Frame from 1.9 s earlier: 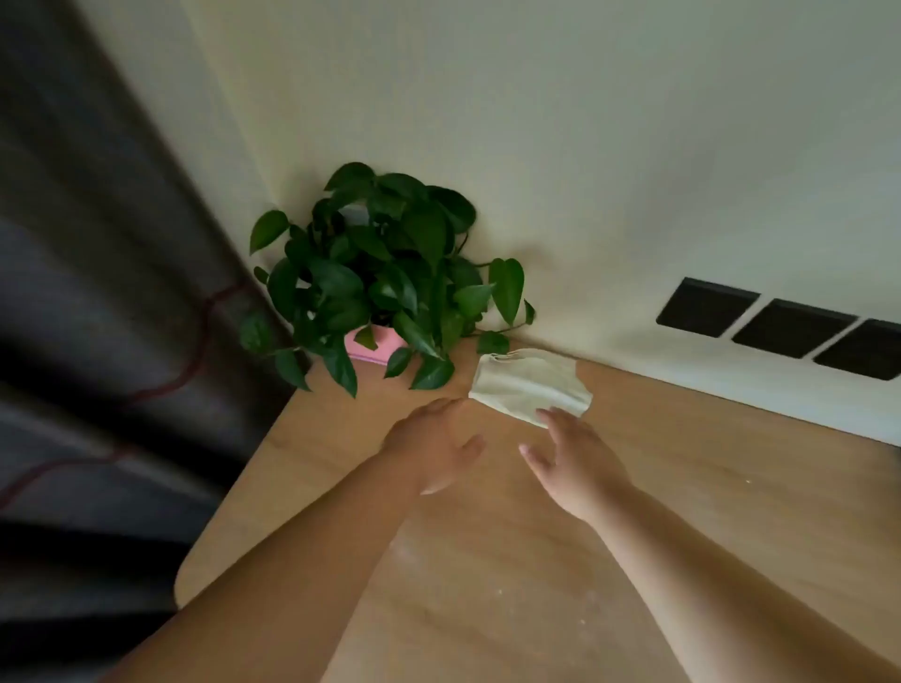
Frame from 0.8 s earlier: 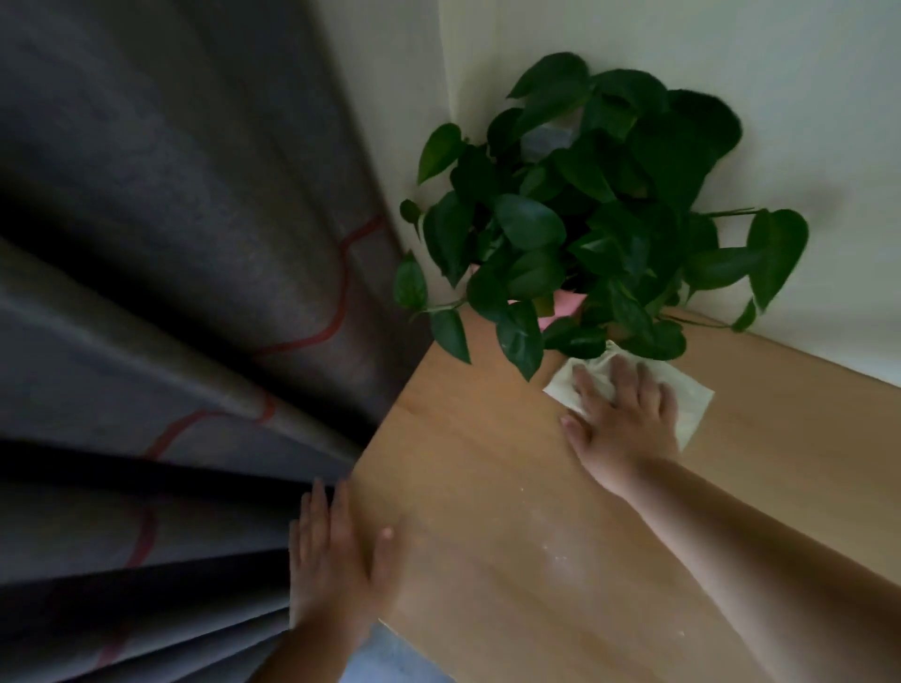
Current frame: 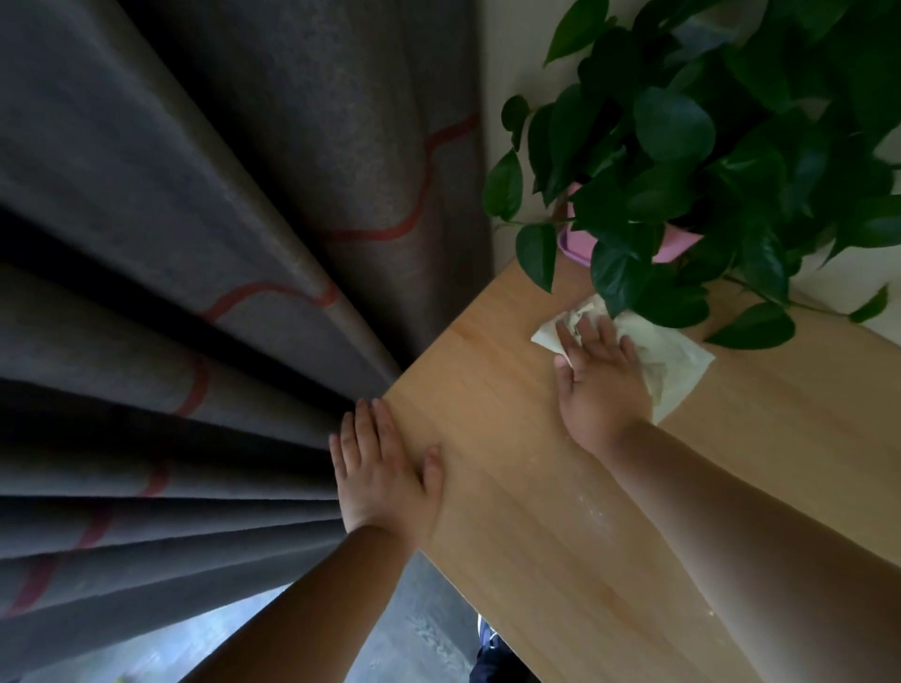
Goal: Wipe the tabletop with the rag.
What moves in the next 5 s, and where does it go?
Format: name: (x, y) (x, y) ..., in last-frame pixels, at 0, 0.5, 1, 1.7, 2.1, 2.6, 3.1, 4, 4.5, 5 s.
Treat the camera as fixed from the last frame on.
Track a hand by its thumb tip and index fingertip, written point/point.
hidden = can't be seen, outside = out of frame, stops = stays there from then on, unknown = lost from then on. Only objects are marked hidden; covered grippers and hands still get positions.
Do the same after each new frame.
pale cream rag: (631, 352) (571, 516) (527, 341) (546, 582) (680, 401) (863, 477) (626, 598) outside outside (884, 633)
left hand: (430, 445)/(372, 405) (413, 447)/(375, 405) (409, 447)/(376, 406) (473, 513)/(463, 461) (529, 547)/(498, 488) (518, 550)/(498, 486) (521, 550)/(504, 488) outside outside/(747, 677) outside/(754, 674)
right hand: (564, 358)/(565, 323) (525, 560)/(495, 517) (527, 377)/(532, 325) (569, 569)/(524, 565) (688, 436)/(674, 397) (868, 461)/(817, 431) (636, 615)/(606, 577) outside outside (881, 644)/(835, 611)

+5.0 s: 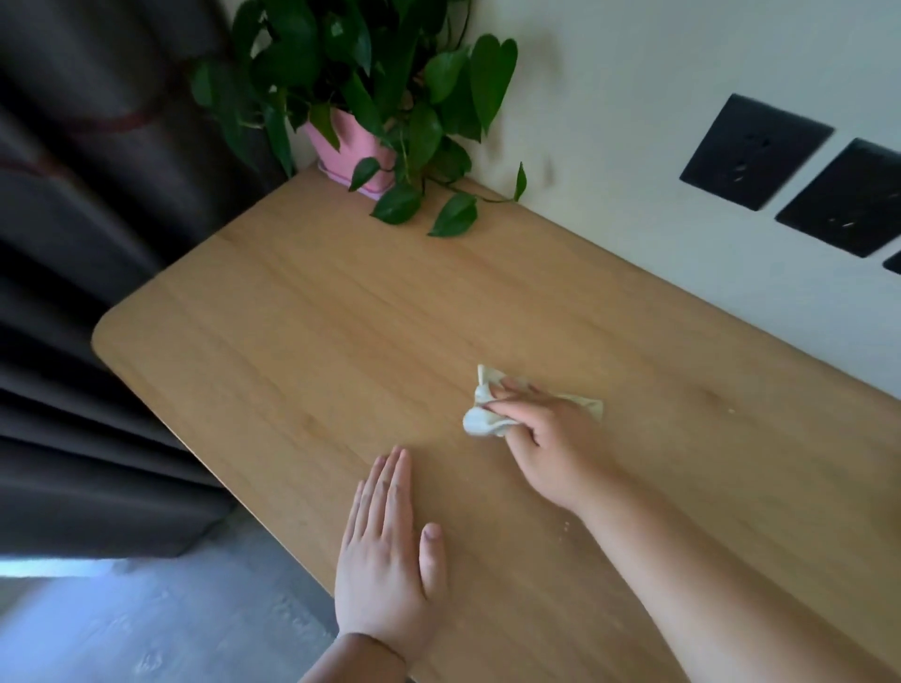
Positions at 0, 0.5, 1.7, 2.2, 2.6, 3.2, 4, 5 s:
pale cream rag: (496, 406) (569, 517) (598, 530) (556, 460) (551, 646) (846, 438) outside outside
left hand: (427, 507)/(402, 455) (420, 509)/(417, 460) (549, 554)/(563, 500) (470, 604)/(458, 525) (483, 631)/(472, 548) (550, 656)/(512, 572) outside/(612, 653) outside
right hand: (507, 424)/(483, 409) (593, 486)/(562, 506) (591, 581)/(561, 525) (584, 486)/(546, 444) outside (876, 444)/(838, 406) outside outside

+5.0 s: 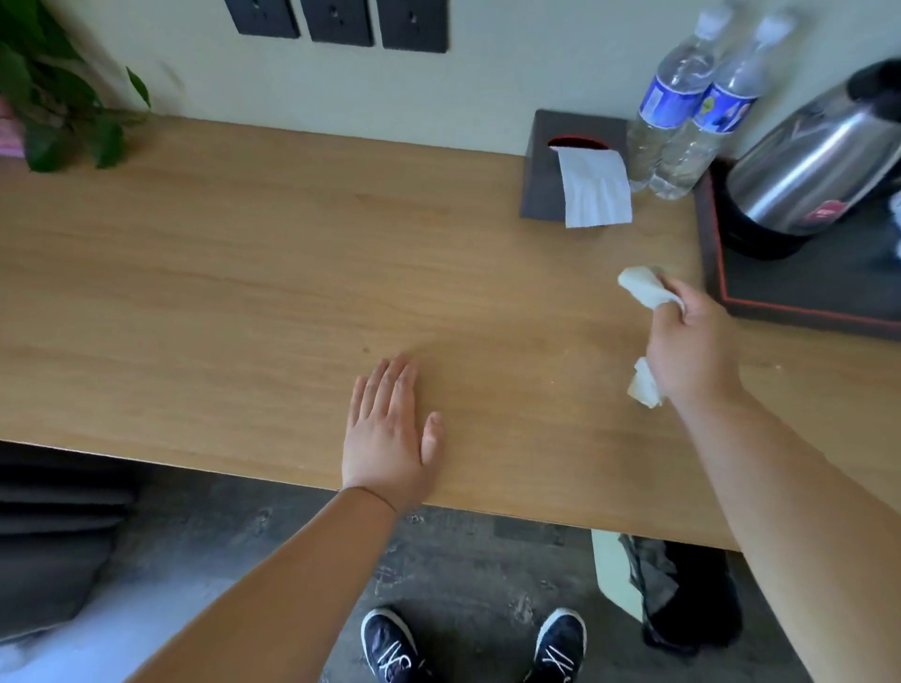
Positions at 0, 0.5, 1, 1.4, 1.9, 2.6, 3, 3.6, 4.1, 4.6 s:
pale cream rag: (649, 299) (511, 395) (702, 318) (662, 392) (644, 222) (674, 349) (792, 356) outside (855, 472) outside
left hand: (431, 407)/(410, 367) (490, 405)/(470, 364) (617, 400)/(574, 362) (619, 400)/(574, 365) (624, 393)/(576, 361) (724, 397)/(673, 353) (802, 372)/(769, 331) (855, 395)/(824, 353) (818, 461)/(799, 410) (702, 488)/(735, 518)
right hand: (670, 311)/(649, 269) (518, 415)/(488, 400) (711, 349)/(713, 306) (687, 418)/(657, 387) (659, 234)/(657, 212) (704, 361)/(666, 357) (828, 371)/(776, 360) outside (879, 518)/(860, 457) outside

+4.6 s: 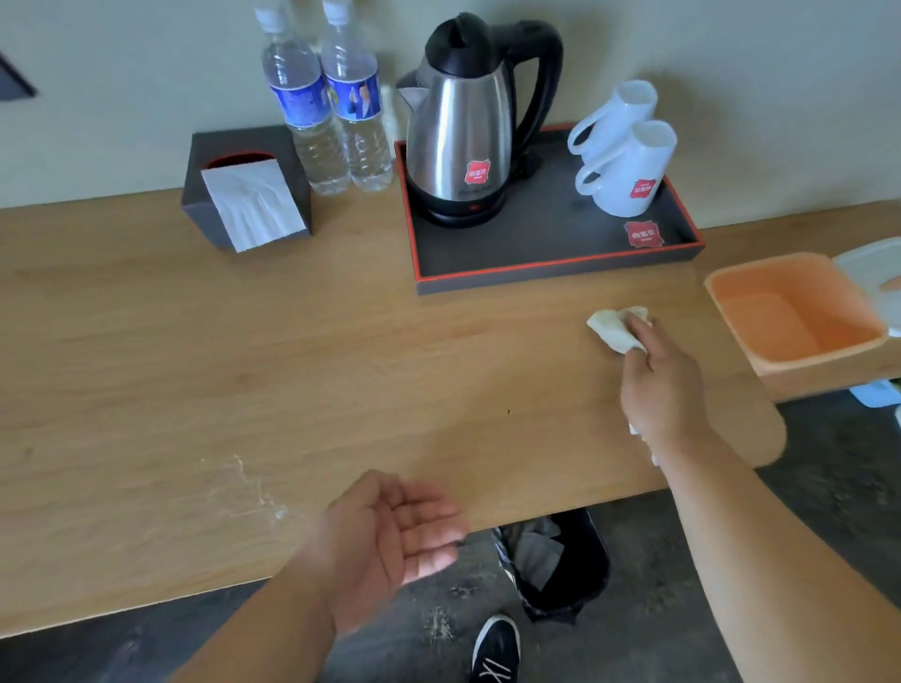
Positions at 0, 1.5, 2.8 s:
pale cream rag: (619, 332) (297, 455) outside
left hand: (402, 486)/(448, 502) (275, 567)/(324, 556) outside
right hand: (641, 352)/(621, 317) (309, 495)/(307, 444) outside

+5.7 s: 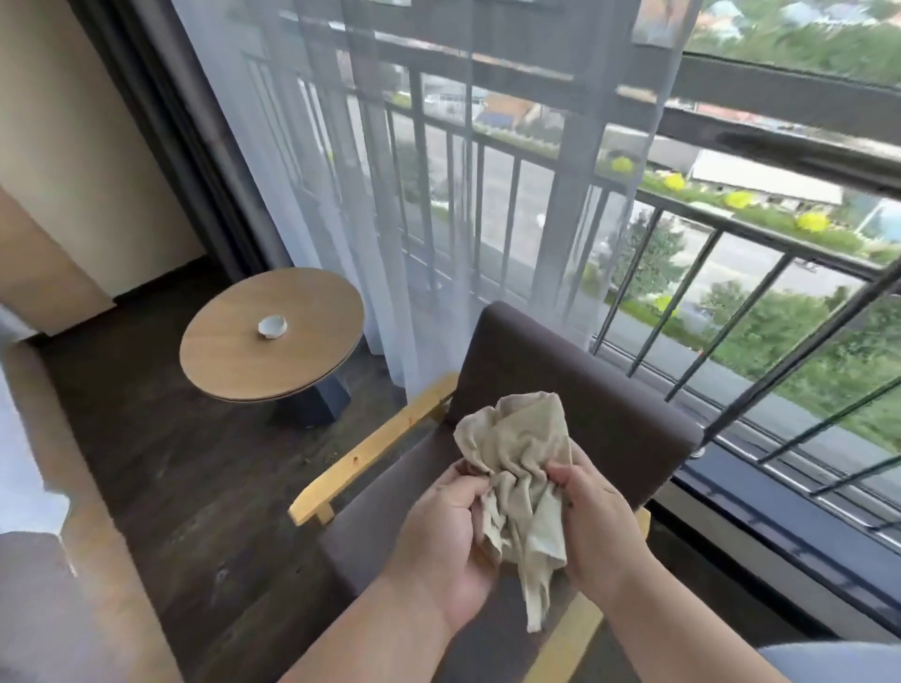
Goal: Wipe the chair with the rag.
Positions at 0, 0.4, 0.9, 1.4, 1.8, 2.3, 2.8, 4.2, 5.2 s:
pale cream rag: (520, 482) (453, 441) (498, 455) (531, 434) (573, 336) (566, 367) (513, 369) (504, 459) (467, 424)
left hand: (487, 497)/(509, 471) (412, 430)/(439, 408) (481, 436)/(496, 445) (517, 416)/(523, 413) (508, 363)/(522, 366) (479, 401)/(499, 411) (488, 492)/(470, 489) (463, 554)/(457, 495) (466, 554)/(455, 492)
right hand: (538, 471)/(518, 437) (484, 458)/(458, 438) (506, 455)/(541, 408) (539, 430)/(542, 425) (581, 362)/(577, 336) (569, 395)/(554, 382) (527, 392)/(511, 382) (509, 466)/(502, 469) (481, 438)/(466, 422)

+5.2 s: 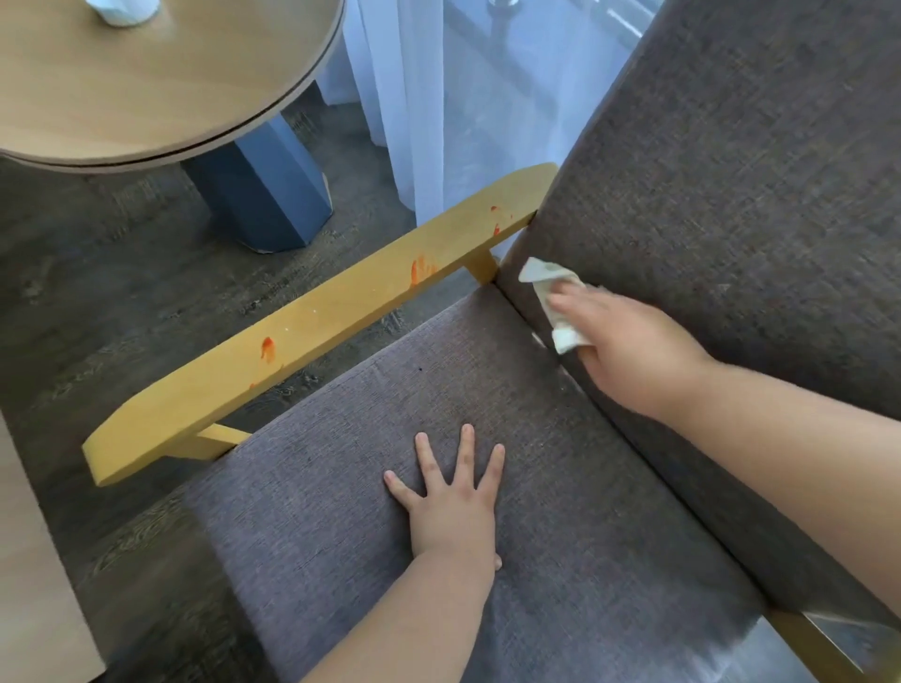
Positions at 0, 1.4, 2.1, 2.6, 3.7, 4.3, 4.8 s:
pale cream rag: (555, 300) (580, 375) (602, 456) (536, 459) (557, 373) (489, 568) (416, 628)
left hand: (495, 552)/(493, 435) (497, 554)/(494, 438) (498, 554)/(495, 440) (502, 556)/(474, 436) (452, 556)/(388, 442) (384, 516)/(382, 452) (316, 600)/(321, 532)
right hand: (584, 341)/(552, 295) (597, 399)/(582, 351) (620, 483)/(607, 451) (552, 506)/(515, 448) (563, 417)/(557, 361) (507, 620)/(487, 553) outside/(398, 626)

